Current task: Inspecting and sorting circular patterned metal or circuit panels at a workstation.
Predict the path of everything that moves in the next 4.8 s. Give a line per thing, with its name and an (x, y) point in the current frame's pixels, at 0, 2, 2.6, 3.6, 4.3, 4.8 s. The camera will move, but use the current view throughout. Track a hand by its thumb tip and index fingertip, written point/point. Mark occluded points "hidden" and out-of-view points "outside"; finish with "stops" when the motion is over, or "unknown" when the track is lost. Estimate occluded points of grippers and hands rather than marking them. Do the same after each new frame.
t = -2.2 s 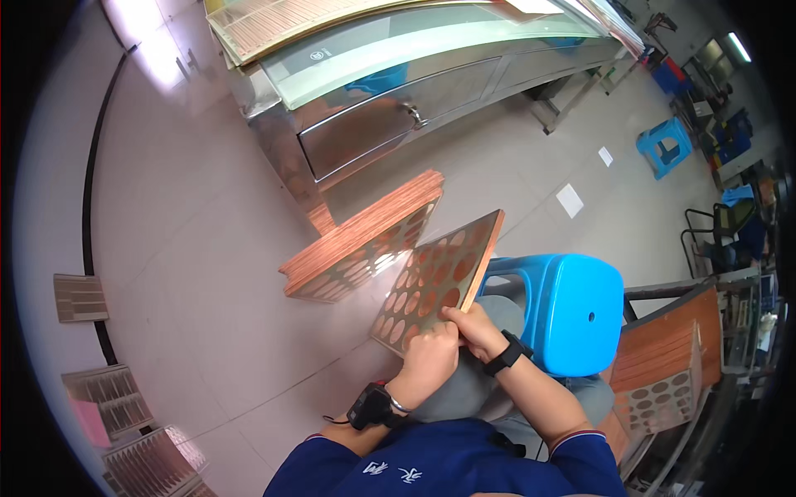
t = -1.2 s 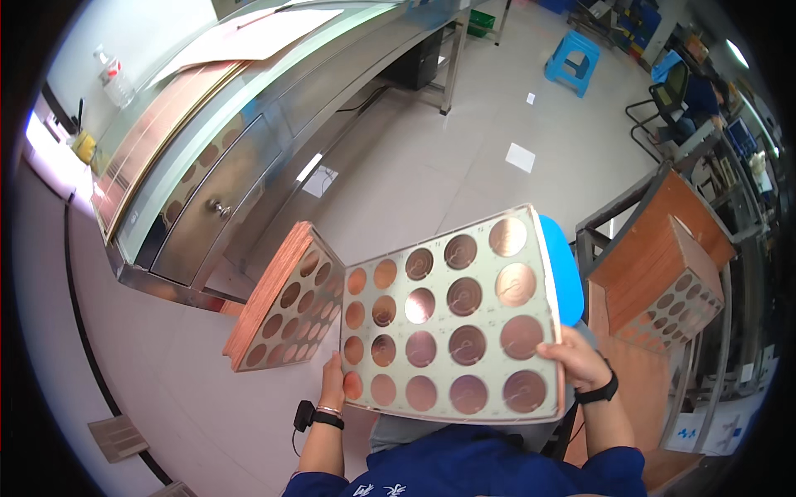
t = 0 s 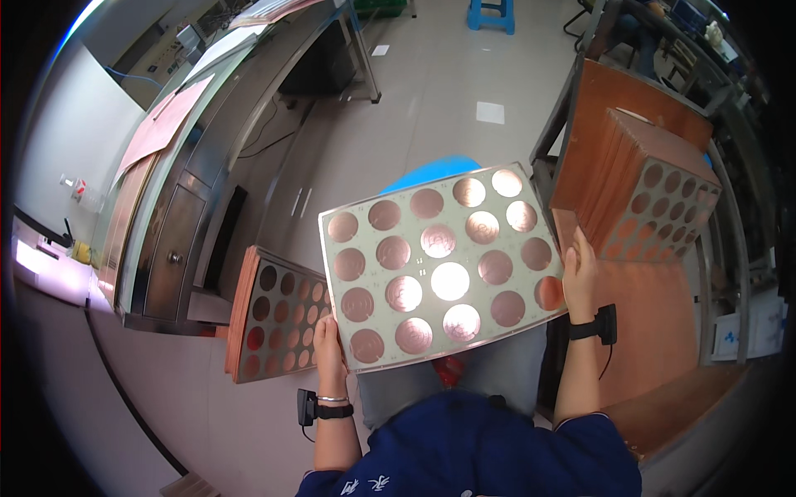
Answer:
green circuit panel with copper circles: (443, 261) (446, 313) (424, 268) (472, 241) (441, 257) (440, 263)
left hand: (327, 320)/(339, 319) (288, 319)/(281, 305) (312, 319)/(328, 291) (321, 311)/(358, 292) (309, 325)/(313, 304) (274, 335)/(270, 327)
right hand: (569, 253)/(576, 232) (619, 251)/(609, 233) (569, 270)/(547, 260) (575, 260)/(555, 245) (639, 260)/(624, 233) (630, 258)/(626, 241)

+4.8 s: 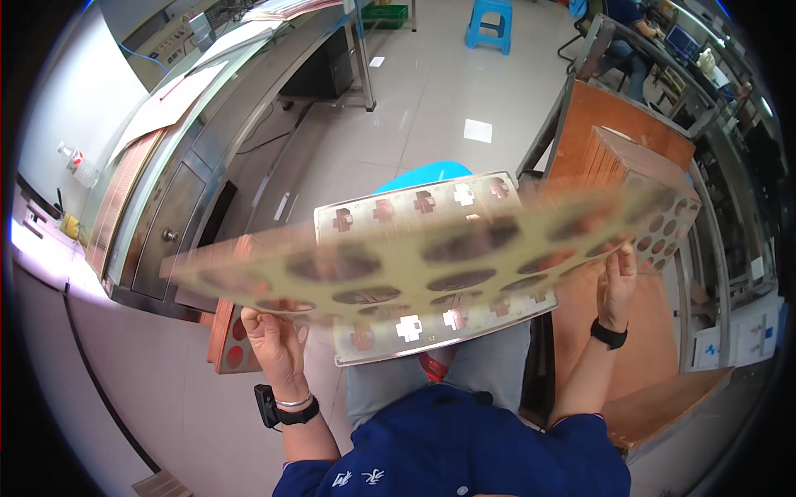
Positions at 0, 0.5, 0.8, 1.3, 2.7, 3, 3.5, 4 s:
green circuit panel with copper circles: (429, 258) (465, 277) (480, 283) (516, 185) (649, 222) stops
left hand: (267, 317)/(263, 309) (316, 309)/(313, 281) (323, 303)/(340, 288) (376, 286)/(384, 263) (346, 304)/(355, 296) (293, 310)/(293, 299) (321, 302)/(325, 297) (300, 309)/(307, 300)
right hand: (608, 256)/(604, 241) (592, 274)/(574, 260) (587, 276)/(567, 262) (541, 307)/(534, 274) (572, 246)/(592, 234) (553, 250)/(555, 234) (521, 274)/(525, 250) (560, 257)/(558, 240)

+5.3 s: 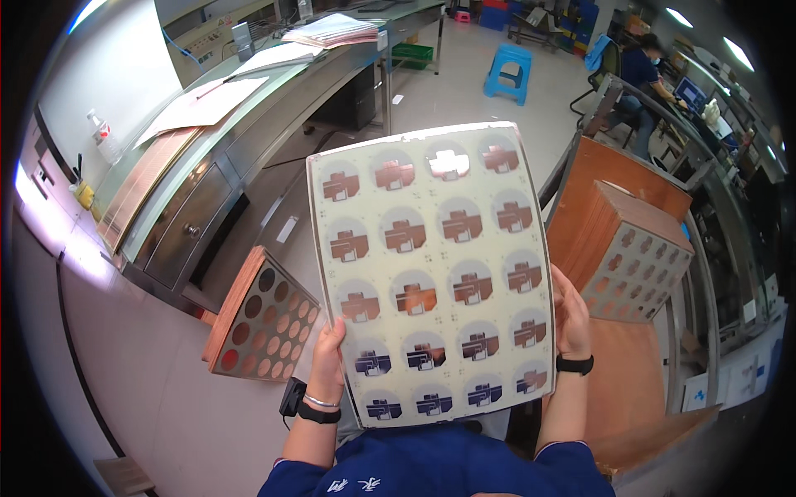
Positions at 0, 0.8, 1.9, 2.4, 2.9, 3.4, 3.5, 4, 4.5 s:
green circuit panel with copper circles: (435, 271) (455, 306) (466, 221) (449, 257) (440, 262) (447, 289) (446, 294) (451, 293) (488, 312)
left hand: (337, 319)/(355, 308) (340, 281)/(336, 263) (355, 323)/(370, 302) (323, 320)/(331, 305) (315, 321)/(322, 304) (304, 320)/(315, 305) (302, 320)/(314, 305) (292, 324)/(302, 308) (333, 312)/(341, 303)
right hand: (573, 286)/(553, 268) (590, 269)/(596, 244) (545, 296)/(540, 271) (587, 308)/(587, 282) (577, 308)/(571, 289) (590, 307)/(575, 294) (586, 308)/(572, 296) (592, 305)/(585, 292) (598, 301)/(596, 287)

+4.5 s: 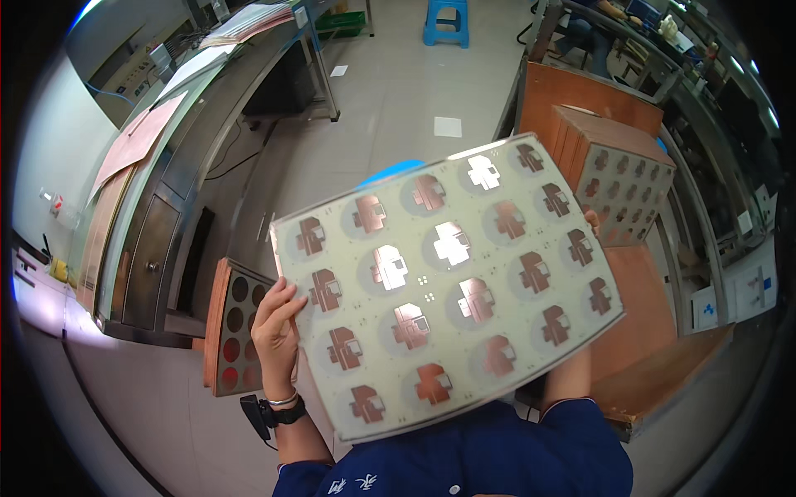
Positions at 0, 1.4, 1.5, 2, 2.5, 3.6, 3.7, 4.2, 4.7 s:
green circuit panel with copper circles: (454, 276) (599, 200) (624, 222) (636, 262) (623, 195) (616, 199) stops
green circuit panel with copper circles: hidden (456, 243) (456, 243) (456, 243) (456, 243) (383, 262) (384, 263) (382, 265) (371, 259)
left hand: (300, 310)/(303, 299) (394, 293)/(400, 274) (386, 296)/(392, 280) (361, 299)/(369, 290) (352, 304)/(359, 296) (299, 315)/(300, 306) (299, 313)/(301, 306) (305, 308)/(303, 303) (275, 314)/(281, 302)
right hand: (581, 236)/(576, 221) (642, 282)/(648, 261) (663, 289)/(670, 271) (663, 269)/(666, 265) (561, 209)/(587, 192) (489, 260)/(485, 238) (489, 259)/(484, 238) (487, 260)/(483, 240) (524, 227)/(523, 210)

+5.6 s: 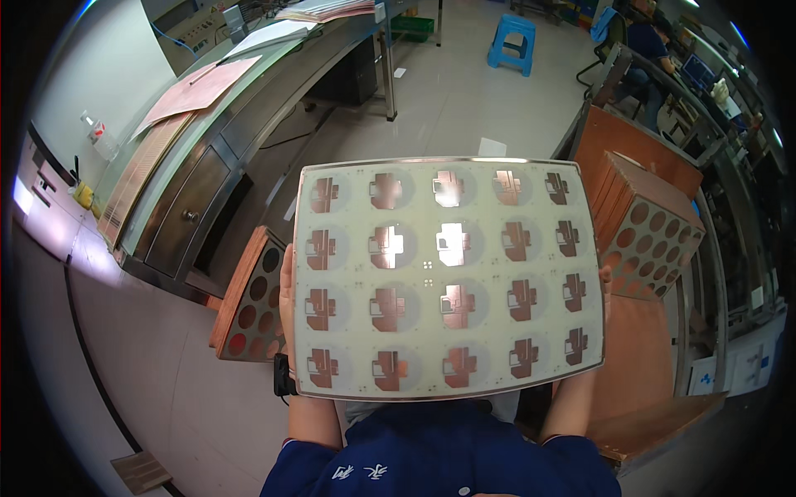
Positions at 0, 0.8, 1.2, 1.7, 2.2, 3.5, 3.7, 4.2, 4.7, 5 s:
green circuit panel with copper circles: (450, 271) (428, 208) (449, 251) (469, 212) (453, 250) (484, 283) (489, 281) (499, 268) (586, 202) (657, 260)
left hand: (305, 273)/(304, 252) (376, 297)/(376, 271) (350, 301)/(365, 282) (355, 305)/(378, 283) (318, 302)/(324, 293) (324, 302)/(333, 283) (321, 306)/(328, 284) (339, 305)/(343, 285) (427, 304)/(429, 274) (431, 312)/(443, 302)
right hand: (600, 283)/(593, 268) (546, 292)/(529, 272) (581, 267)/(552, 255) (553, 277)/(543, 260) (611, 290)/(601, 266) (594, 297)/(577, 281) (588, 297)/(571, 281) (565, 287)/(545, 272) (568, 305)/(571, 281) (664, 347)/(677, 335)

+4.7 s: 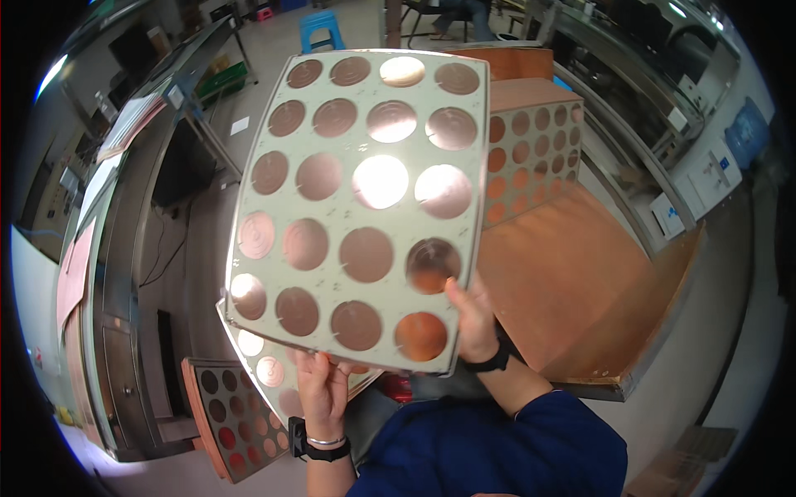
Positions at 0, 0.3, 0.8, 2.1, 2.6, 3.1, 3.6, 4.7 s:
green circuit panel with copper circles: (354, 205) (533, 173) (568, 226) (511, 166) stops
green circuit panel with copper circles: (264, 360) (264, 360) (264, 360) (311, 311) (282, 326) (261, 350) (246, 370) (242, 340)
left hand: (320, 359)/(310, 327) (335, 358)/(343, 340) (313, 363)/(318, 350) (263, 389)/(266, 379) (253, 398)/(254, 386) (237, 404)/(241, 398) (231, 396)/(221, 378) (274, 389)/(278, 366)
right hand: (452, 282)/(445, 254) (598, 248)/(607, 226) (598, 236)/(608, 221) (426, 272)/(412, 256) (436, 241)/(429, 225) (468, 212)/(458, 201) (476, 227)/(456, 209) (459, 252)/(434, 251)

